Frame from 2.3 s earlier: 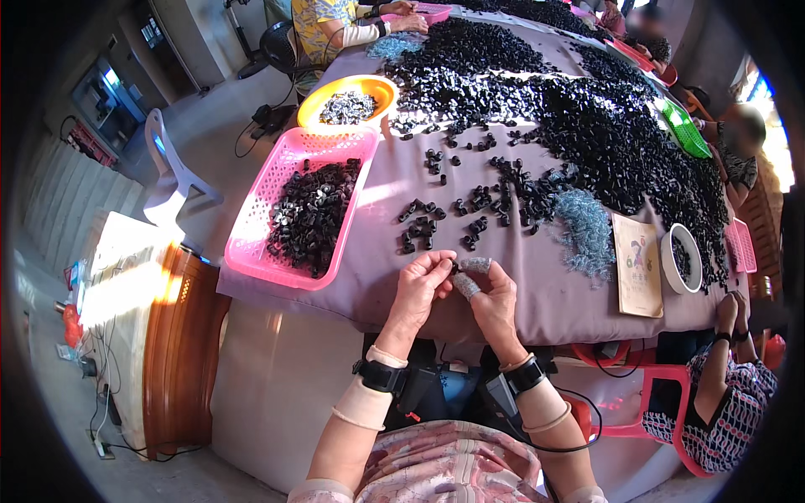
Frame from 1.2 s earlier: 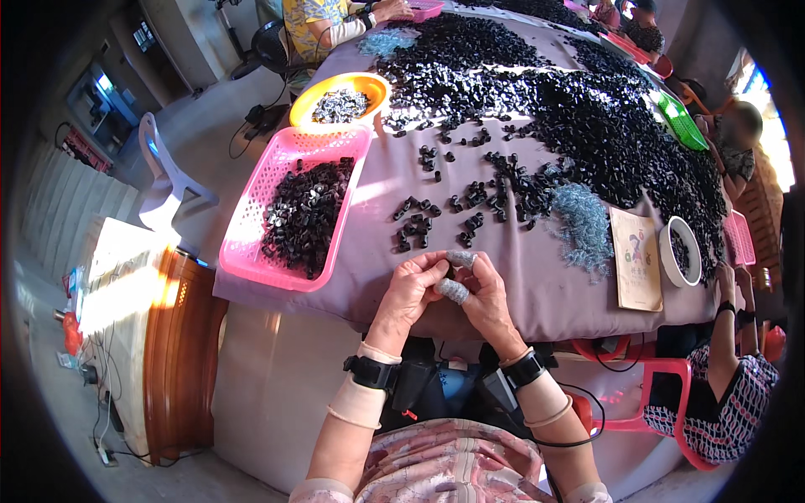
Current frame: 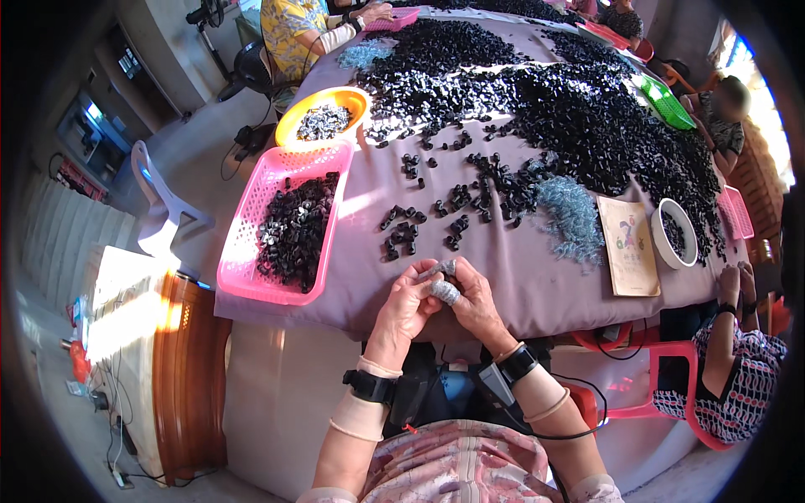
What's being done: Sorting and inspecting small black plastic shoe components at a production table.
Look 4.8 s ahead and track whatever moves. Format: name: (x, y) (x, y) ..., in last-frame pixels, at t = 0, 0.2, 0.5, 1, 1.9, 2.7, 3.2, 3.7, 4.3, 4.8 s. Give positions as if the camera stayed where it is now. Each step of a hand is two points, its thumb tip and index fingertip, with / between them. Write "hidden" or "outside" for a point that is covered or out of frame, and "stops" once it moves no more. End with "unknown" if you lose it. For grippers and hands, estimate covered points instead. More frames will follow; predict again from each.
small black plastic piece: hidden hidden hidden hidden hidden (446, 229) (463, 272) (450, 273) (458, 278) (459, 279)
left hand: (436, 275)/(433, 263) (435, 277)/(433, 264) (429, 271)/(436, 267) (337, 222)/(333, 220) (445, 268)/(445, 265) (454, 234)/(440, 223) (465, 274)/(464, 266) (455, 271)/(451, 261) (451, 271)/(450, 269) (451, 271)/(448, 274)
right hand: (433, 286)/(435, 274) (432, 287)/(435, 274) (434, 286)/(437, 272) (475, 279)/(476, 268) (530, 241)/(524, 233) (521, 268)/(519, 254) (480, 287)/(478, 273) (470, 291)/(469, 278) (472, 291)/(472, 278) (461, 288)/(468, 271)

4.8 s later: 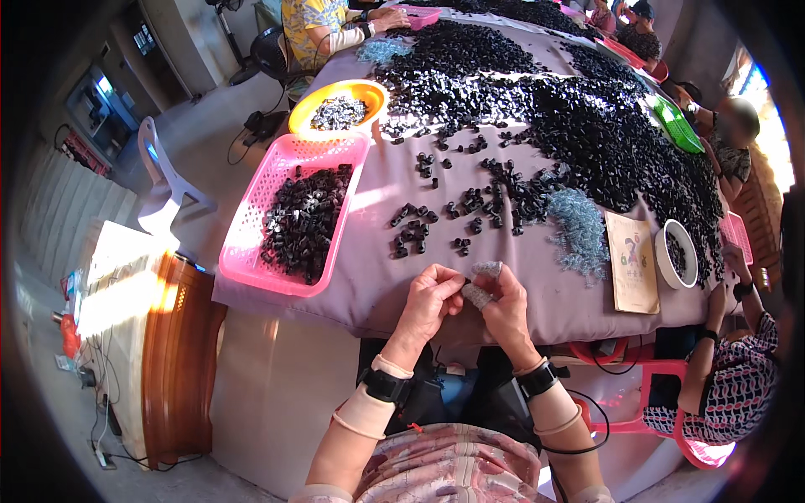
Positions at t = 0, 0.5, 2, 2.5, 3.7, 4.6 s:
right hand: (469, 291)/(477, 274) (466, 288)/(473, 267) (477, 284)/(472, 271) (472, 292)/(470, 271) (456, 297)/(461, 277) (453, 303)/(455, 288)

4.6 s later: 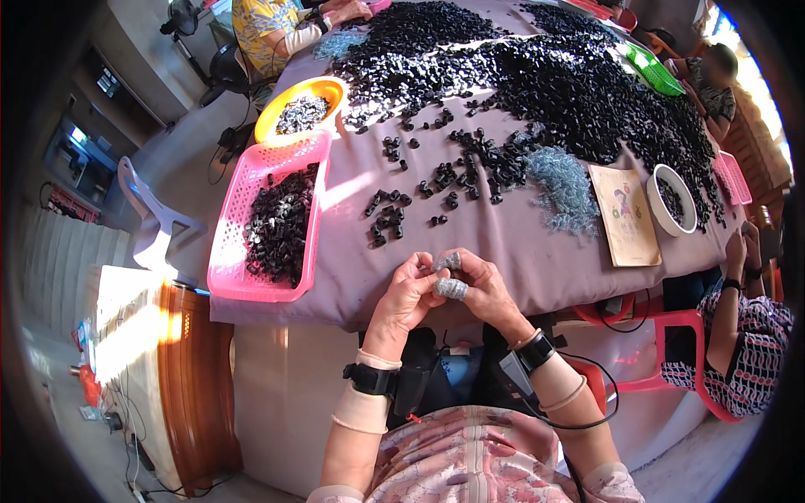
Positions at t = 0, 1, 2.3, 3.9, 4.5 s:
heap of black plastic pieces: hidden hidden (554, 130) (468, 195) (454, 197)
left hand: (442, 267)/(430, 260) (283, 202)/(290, 206) (408, 232)/(377, 213) (403, 231)/(378, 215) (402, 228)/(378, 213)
right hand: (438, 284)/(439, 269) (518, 218)/(519, 207) (547, 113)/(561, 100) (529, 123)/(533, 117) (474, 140)/(478, 131)

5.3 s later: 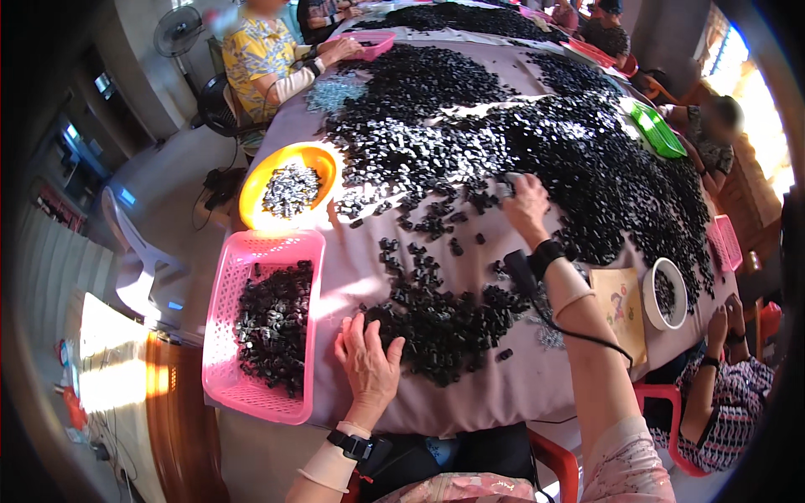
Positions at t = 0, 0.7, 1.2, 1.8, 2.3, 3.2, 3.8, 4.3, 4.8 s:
left hand: (402, 339)/(375, 322) (403, 340)/(375, 320) (404, 338)/(375, 319) (400, 332)/(373, 317) (396, 327)/(371, 316) (392, 318)/(368, 311) (390, 318)/(369, 313) (387, 316)/(370, 313) (390, 350)/(386, 346)
right hand: (497, 189)/(507, 179) (417, 256)/(415, 244) (383, 247)/(382, 226) (433, 257)/(434, 250) (471, 267)/(478, 260) (546, 319)/(542, 305) (534, 324)/(532, 313) (535, 335)/(532, 327) (532, 345)/(526, 332)

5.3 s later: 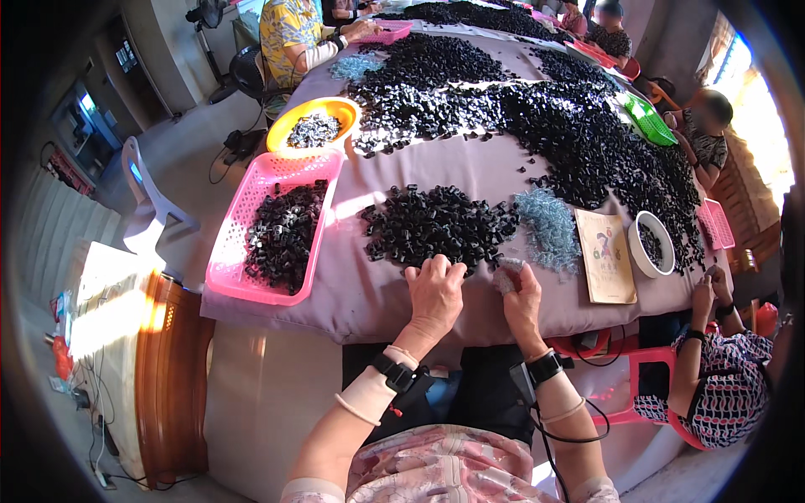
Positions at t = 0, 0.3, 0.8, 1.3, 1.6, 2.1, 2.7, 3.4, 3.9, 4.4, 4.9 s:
small black plastic piece: hidden hidden hidden (456, 298) (452, 300) (450, 298) (443, 299) (437, 285) (439, 288) stops
left hand: (459, 281)/(462, 273) (474, 276)/(469, 268) (475, 264)/(468, 266) (449, 286)/(454, 287) (445, 288)/(448, 289) (445, 292)/(448, 292) (435, 290)/(443, 291) (427, 279)/(434, 277) (429, 281)/(437, 280) stops
right hand: (502, 280)/(503, 264) (494, 282)/(497, 269) (491, 285)/(492, 271) (475, 318)/(469, 292) (467, 312)/(465, 291) (461, 312)/(461, 291) (452, 308)/(453, 287) (470, 291)/(470, 277) (469, 295)/(465, 283) (459, 298)/(454, 287) (453, 294)/(452, 283)

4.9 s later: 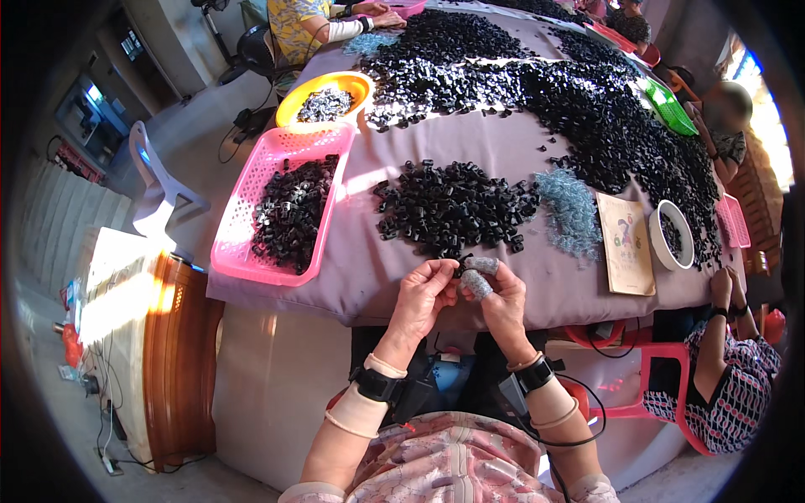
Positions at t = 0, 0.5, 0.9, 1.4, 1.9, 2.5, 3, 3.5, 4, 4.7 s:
left hand: (446, 265)/(454, 264) (447, 266)/(457, 264) (449, 270)/(455, 265) (450, 275)/(450, 266) (446, 274)/(442, 267) (445, 278)/(440, 267) (447, 278)/(443, 268) (448, 274)/(443, 271) (306, 197)/(306, 203) (468, 276)/(465, 262)
right hand: (469, 275)/(468, 264) (458, 285)/(462, 274) (457, 288)/(466, 269) (447, 296)/(454, 272) (446, 297)/(448, 271) (445, 293)/(448, 275) (446, 291)/(448, 276) (531, 243)/(531, 231) (536, 244)/(534, 232) (530, 251)/(537, 233)

